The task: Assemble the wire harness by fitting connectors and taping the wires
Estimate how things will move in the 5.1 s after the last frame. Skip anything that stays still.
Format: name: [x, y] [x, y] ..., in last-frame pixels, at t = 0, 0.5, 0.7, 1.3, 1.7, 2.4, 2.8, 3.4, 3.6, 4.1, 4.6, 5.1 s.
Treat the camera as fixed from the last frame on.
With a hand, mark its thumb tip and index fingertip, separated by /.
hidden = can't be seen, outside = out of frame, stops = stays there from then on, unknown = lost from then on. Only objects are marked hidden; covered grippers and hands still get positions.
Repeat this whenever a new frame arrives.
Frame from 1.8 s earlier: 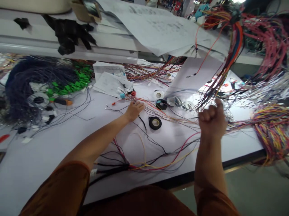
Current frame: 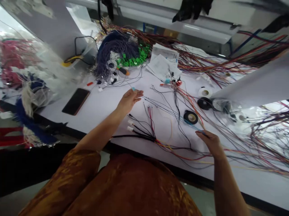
blue wire with light blue connector: [165, 110] [164, 119] [166, 124] [161, 132] [157, 117] [167, 110] [164, 131] [155, 142] [155, 142] [155, 139] [152, 136] [136, 132]
left hand: [138, 90]/[139, 93] [136, 109]/[131, 108] [133, 119]/[129, 118] [124, 125]/[124, 124] [127, 104]/[128, 104] [141, 89]/[142, 91] [128, 118]/[129, 118] [125, 133]/[128, 136] [143, 139]/[144, 142] [145, 141]/[146, 143] [146, 142]/[146, 143] [129, 126]/[133, 129]
right hand: [196, 134]/[195, 134] [212, 131]/[208, 132] [214, 130]/[210, 132] [204, 133]/[204, 137] [201, 138]/[204, 137] [206, 135]/[203, 135] [215, 130]/[219, 136] [203, 127]/[203, 124] [159, 130]/[161, 131] [161, 124]/[164, 128] [149, 119]/[152, 122] [132, 122]/[134, 123]

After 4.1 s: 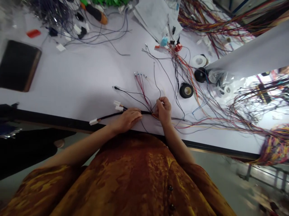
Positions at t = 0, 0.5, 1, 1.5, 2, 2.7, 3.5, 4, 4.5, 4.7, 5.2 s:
black tape roll with tan core: [186, 91] [186, 91] [186, 91] [186, 91] [186, 91] [186, 91] [186, 91] [187, 91] [147, 91] [122, 91] [111, 89]
blue wire with light blue connector: [151, 115] [149, 113] [131, 109] [122, 107] [121, 110] [118, 114] [111, 109] [121, 104] [115, 103] [106, 100] [110, 98]
left hand: [141, 118]/[142, 119] [141, 119]/[141, 120] [121, 103]/[126, 106] [111, 100]/[116, 106] [110, 103]/[116, 111] [113, 114]/[113, 119] [99, 106]/[105, 105] [90, 97]/[95, 95] [90, 93]/[95, 97] [89, 93]/[95, 96] [94, 93]/[99, 94]
right hand: [158, 99]/[160, 102] [147, 92]/[150, 95] [125, 97]/[128, 98] [122, 105]/[124, 108] [120, 109]/[124, 112] [117, 116]/[119, 120] [106, 111]/[108, 113] [190, 91]/[192, 93] unknown

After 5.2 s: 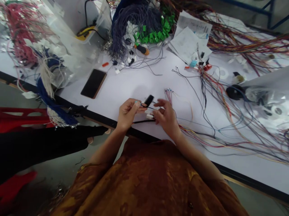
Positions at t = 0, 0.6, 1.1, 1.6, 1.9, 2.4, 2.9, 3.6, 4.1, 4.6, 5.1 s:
black tape roll with tan core: [149, 101] [147, 104] [161, 106] [163, 111] [162, 108] [161, 111] [171, 115] [183, 108] [190, 104] stops
blue wire with light blue connector: [149, 108] [150, 111] [149, 110] [150, 110] [161, 123] [162, 120] [156, 109] [154, 112] [148, 111] [148, 108] [154, 110]
multicolored wire harness with black taped branches: [180, 126] [180, 126] [180, 126] [180, 126] [180, 126] [180, 126] [180, 126] [180, 126] [180, 126] [177, 121] [168, 122]
left hand: [140, 103]/[141, 104] [143, 106]/[143, 107] [141, 108]/[141, 109] [150, 107]/[150, 113] [159, 119]/[160, 120] [162, 116]/[162, 119] [164, 116]/[162, 113] [160, 114]/[158, 116] [156, 113]/[156, 113] [141, 103]/[140, 110] [158, 121]/[159, 113]
right hand: [148, 111]/[151, 104] [154, 103]/[158, 96] [159, 105]/[160, 99] [164, 117]/[165, 105] [161, 115]/[165, 105] [165, 116]/[169, 105] [175, 118]/[176, 109] [157, 130]/[156, 134] [168, 106]/[170, 103] [158, 111]/[156, 112] [169, 123]/[165, 120]

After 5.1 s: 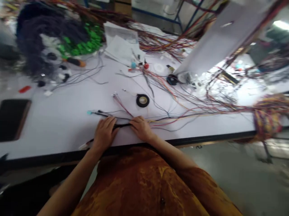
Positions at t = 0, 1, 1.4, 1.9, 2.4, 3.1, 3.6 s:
orange-red wire with orange connector: [163, 85] [163, 85] [175, 84] [181, 97] [179, 96] [185, 96] [185, 96]
multicolored wire harness with black taped branches: [132, 124] [145, 121] stops
left hand: [119, 127]/[118, 119] [145, 126]/[150, 122] [143, 126]/[150, 122] [144, 127]/[149, 122] [148, 123]/[151, 118] [145, 77]/[146, 70] [149, 77]/[152, 74]
right hand: [131, 125]/[127, 124] [178, 97]/[176, 97] [178, 89]/[177, 89] [195, 105]/[192, 106] [191, 109]/[191, 109] [209, 117]/[206, 118] [198, 112]/[197, 112]

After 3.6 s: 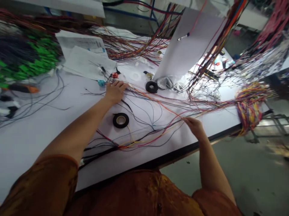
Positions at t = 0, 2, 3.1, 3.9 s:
orange-red wire with orange connector: [165, 107] [208, 116] [221, 132] [187, 130]
left hand: [123, 90]/[127, 85] [131, 92]/[126, 82] [132, 93]/[116, 78] [129, 92]/[120, 79]
right hand: [182, 119]/[182, 119] [240, 127]/[245, 139] [249, 150]/[244, 162] [199, 144]/[196, 141]

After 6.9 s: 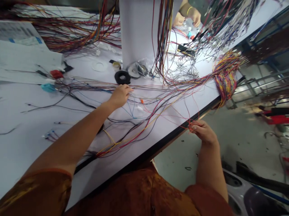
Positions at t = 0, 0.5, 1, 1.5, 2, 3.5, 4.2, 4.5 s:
orange-red wire with orange connector: [181, 119] [190, 124] [187, 129] [182, 138] [128, 133] [75, 104] [70, 156] [50, 148]
left hand: [128, 94]/[133, 90] [142, 112]/[142, 110] [135, 103]/[139, 101] [142, 173]/[146, 163] [110, 106]/[120, 110] unknown
right hand: [189, 126]/[192, 130] [217, 125]/[211, 133] [217, 127]/[213, 133] [211, 142]/[198, 134] [142, 146]/[143, 147] [120, 110]/[125, 112] [125, 111]/[127, 110] [129, 122]/[127, 119]

